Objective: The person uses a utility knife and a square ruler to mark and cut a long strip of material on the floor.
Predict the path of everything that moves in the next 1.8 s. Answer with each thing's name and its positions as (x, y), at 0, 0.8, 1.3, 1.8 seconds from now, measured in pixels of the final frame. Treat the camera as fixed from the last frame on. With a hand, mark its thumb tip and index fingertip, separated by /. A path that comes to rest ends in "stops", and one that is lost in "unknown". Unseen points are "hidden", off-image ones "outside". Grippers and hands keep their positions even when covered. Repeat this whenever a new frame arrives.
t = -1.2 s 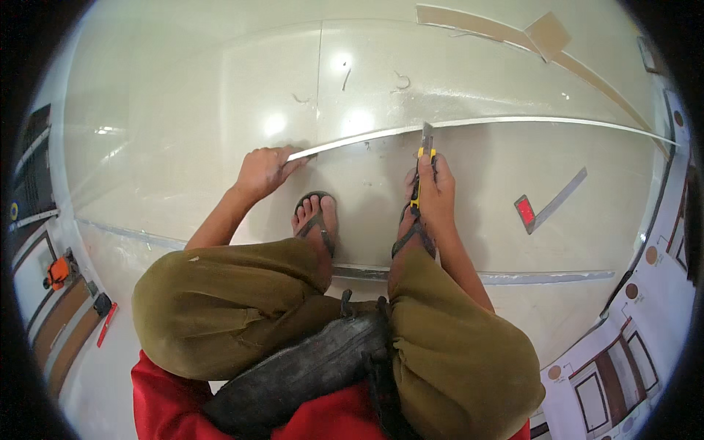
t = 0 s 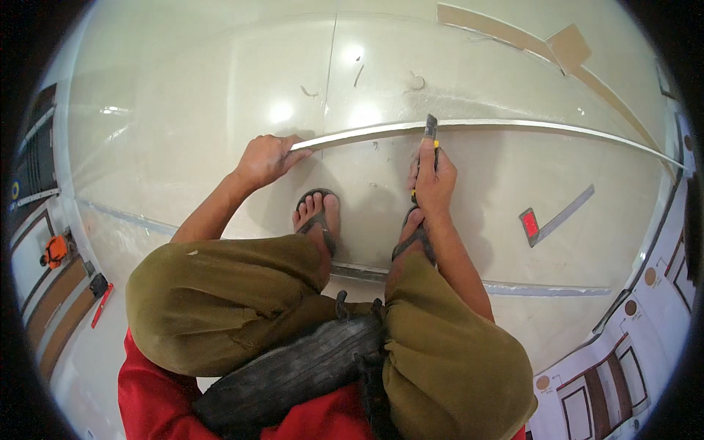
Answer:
yellow and black utility knife: (428, 150) (419, 147) (412, 149) (403, 157)
right hand: (423, 143)/(414, 165) (414, 143)/(406, 166) (405, 146)/(399, 167) (393, 154)/(389, 172)

